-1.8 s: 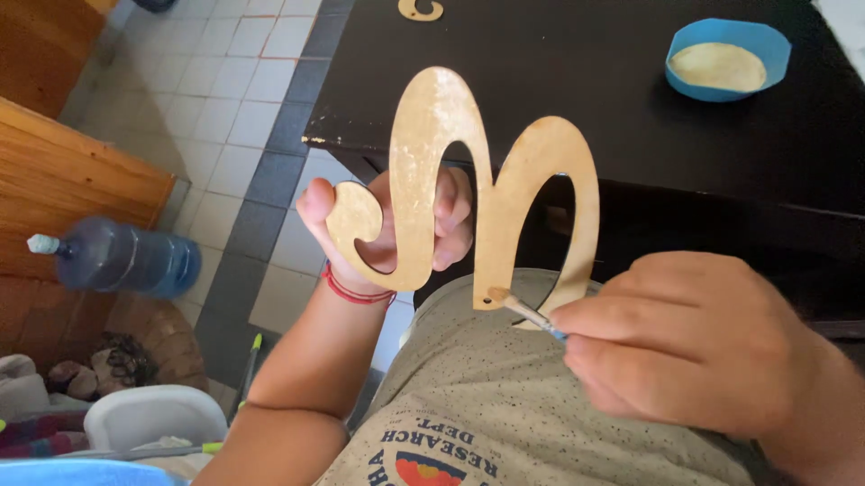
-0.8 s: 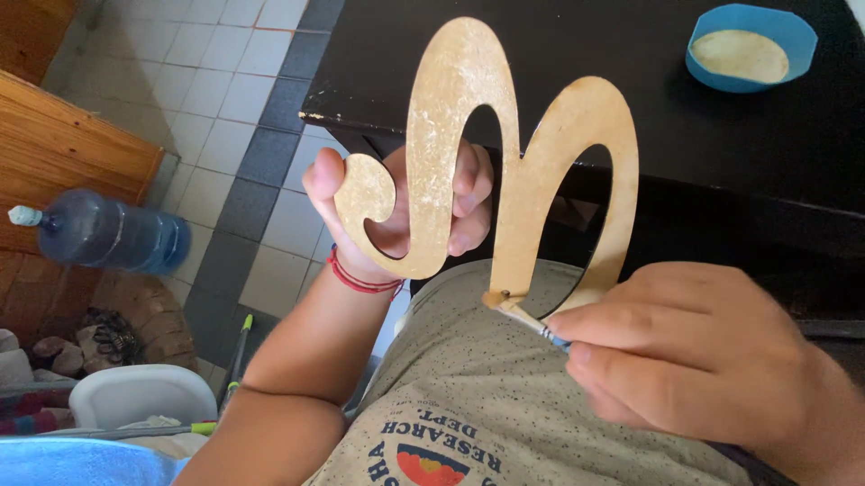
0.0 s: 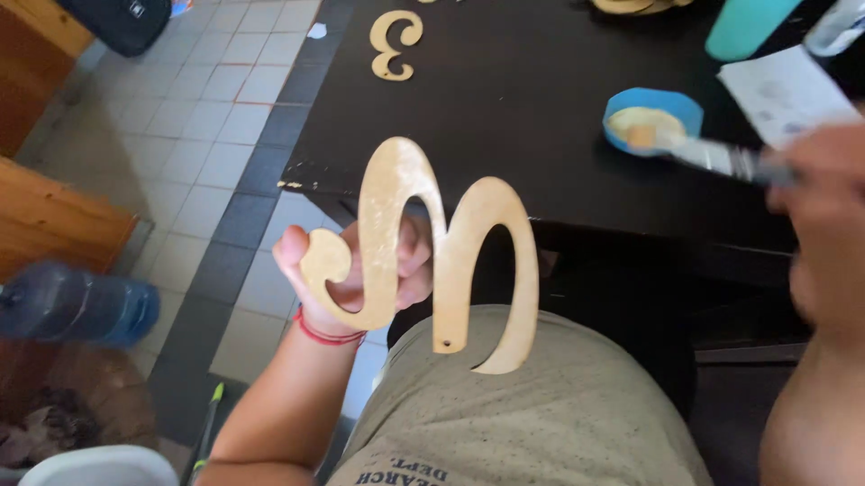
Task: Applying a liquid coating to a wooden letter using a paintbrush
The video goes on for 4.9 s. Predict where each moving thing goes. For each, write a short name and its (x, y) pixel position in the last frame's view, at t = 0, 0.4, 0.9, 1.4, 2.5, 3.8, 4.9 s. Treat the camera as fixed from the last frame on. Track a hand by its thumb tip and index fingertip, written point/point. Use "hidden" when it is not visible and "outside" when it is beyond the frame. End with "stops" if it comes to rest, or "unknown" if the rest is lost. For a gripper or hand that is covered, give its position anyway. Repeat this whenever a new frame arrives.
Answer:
large wooden letter M: (443, 254) (431, 256) (429, 255) (426, 255) (412, 238) (404, 258) (414, 284)
paintbrush: (770, 171) (766, 77) (751, 92) (768, 87) (633, 344) (626, 269) (642, 318)
left hand: (290, 238)/(399, 264) (281, 247)/(386, 284) (276, 248)/(383, 280) (279, 249)/(385, 276) (258, 243)/(371, 252) (244, 255)/(361, 276) (255, 266)/(375, 297)
right hand: (796, 131)/(790, 143) (716, 98)/(714, 97) (713, 118)/(706, 120) (735, 82)/(739, 94) (614, 352)/(611, 340) (609, 260)/(633, 276) (662, 310)/(664, 321)

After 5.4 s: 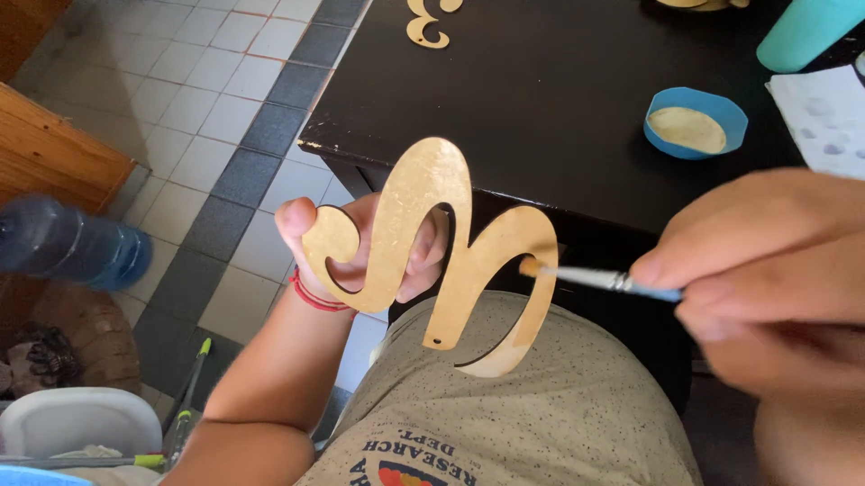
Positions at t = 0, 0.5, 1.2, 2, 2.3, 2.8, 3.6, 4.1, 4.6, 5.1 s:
large wooden letter M: (459, 257) (460, 239) (460, 236) (462, 241) (443, 218) (430, 184) (422, 166) (419, 163) (427, 169) (430, 184)
paintbrush: (676, 294) (633, 284) (602, 324) (652, 287) (682, 324) (622, 371) (617, 379) (606, 379) (630, 351) (646, 357)
left hand: (301, 214)/(412, 264) (306, 205)/(413, 247) (305, 205)/(415, 242) (305, 216)/(415, 253) (285, 194)/(400, 233) (273, 174)/(387, 206) (262, 172)/(377, 183) (256, 172)/(378, 182) (269, 173)/(386, 187) (269, 177)/(386, 201)
right hand: (693, 302)/(701, 290) (635, 280)/(655, 290) (601, 358)/(612, 343) (644, 298)/(666, 290) (671, 342)/(697, 341) (605, 385)/(603, 363) (585, 385)/(598, 371) (581, 371)/(589, 360) (596, 356)/(607, 345) (610, 348)/(629, 347)

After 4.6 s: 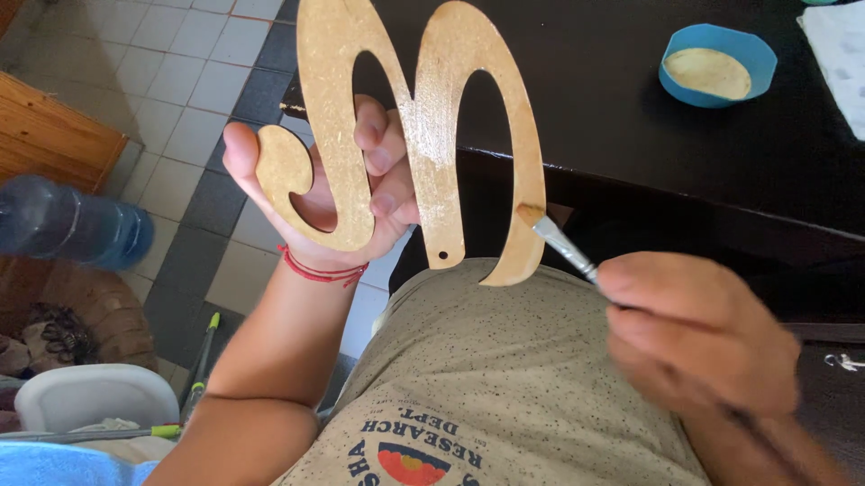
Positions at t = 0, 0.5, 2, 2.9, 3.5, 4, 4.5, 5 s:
large wooden letter M: (412, 124) (416, 142) (443, 188) (426, 138) (422, 129) (414, 126) (410, 128) (409, 118)
paintbrush: (642, 321) (660, 328) (670, 312) (554, 352) (574, 361) (623, 356) (603, 379) (592, 374)
left hand: (230, 134)/(365, 147) (230, 139)/(367, 163) (253, 156)/(387, 205) (241, 138)/(379, 155) (232, 133)/(375, 146) (222, 127)/(365, 147) (218, 131)/(356, 151) (216, 129)/(357, 141)
right hand: (604, 327)/(616, 316) (620, 318)/(641, 318) (661, 374)/(685, 336) (560, 397)/(577, 385) (590, 417)/(598, 401) (611, 378)/(616, 364) (596, 408)/(603, 386) (574, 387)/(587, 377)

